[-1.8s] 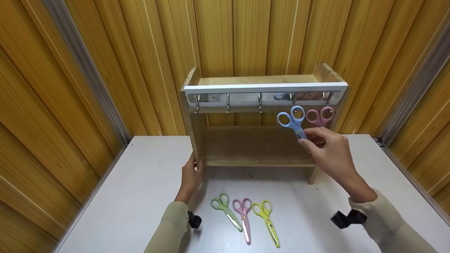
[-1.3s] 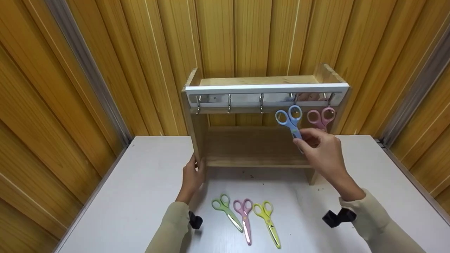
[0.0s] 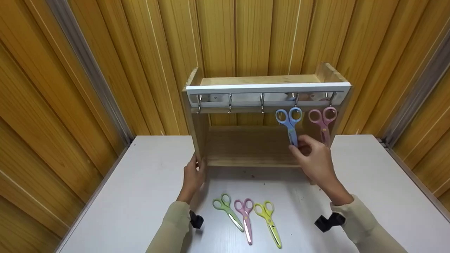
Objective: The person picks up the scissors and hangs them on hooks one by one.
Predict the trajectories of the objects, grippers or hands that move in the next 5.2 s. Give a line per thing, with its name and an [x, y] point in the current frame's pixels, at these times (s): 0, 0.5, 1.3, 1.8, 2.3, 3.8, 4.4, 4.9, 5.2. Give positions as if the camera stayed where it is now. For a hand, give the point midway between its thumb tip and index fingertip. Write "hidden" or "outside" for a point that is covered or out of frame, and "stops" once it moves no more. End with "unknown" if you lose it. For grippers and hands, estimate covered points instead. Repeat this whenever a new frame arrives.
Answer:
yellow scissors: [269, 221] [269, 221] [269, 221] [269, 221] [269, 221] [270, 221] [275, 216] stops
right hand: [296, 147] [296, 147] [295, 147] [296, 147] [297, 168] [276, 224] [285, 226] [284, 224] [283, 223]

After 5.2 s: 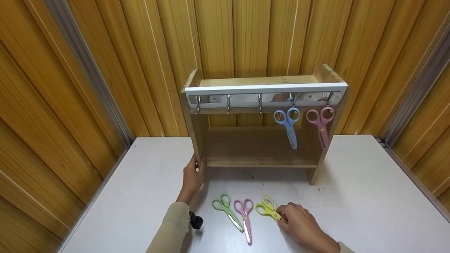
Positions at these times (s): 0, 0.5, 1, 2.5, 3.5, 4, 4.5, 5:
yellow scissors: [275, 214] [275, 214] [274, 202] [261, 136] [257, 129] stops
right hand: [283, 223] [282, 222] [282, 210] [268, 145] [261, 137] [262, 140] [263, 143] [263, 146]

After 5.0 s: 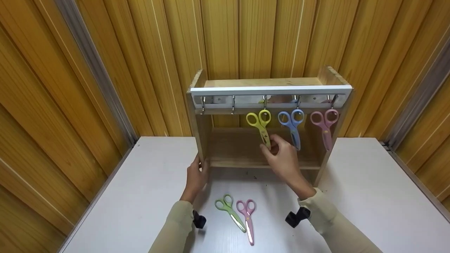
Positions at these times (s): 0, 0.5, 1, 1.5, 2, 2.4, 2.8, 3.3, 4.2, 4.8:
light pink scissors: [248, 219] [248, 219] [248, 219] [248, 219] [248, 219] [248, 219] [248, 219] [249, 220] [255, 218] [258, 216]
right hand: [267, 147] [266, 148] [269, 152] [265, 179] [256, 200] [250, 214] [246, 222] [247, 226] [260, 226] [271, 225]

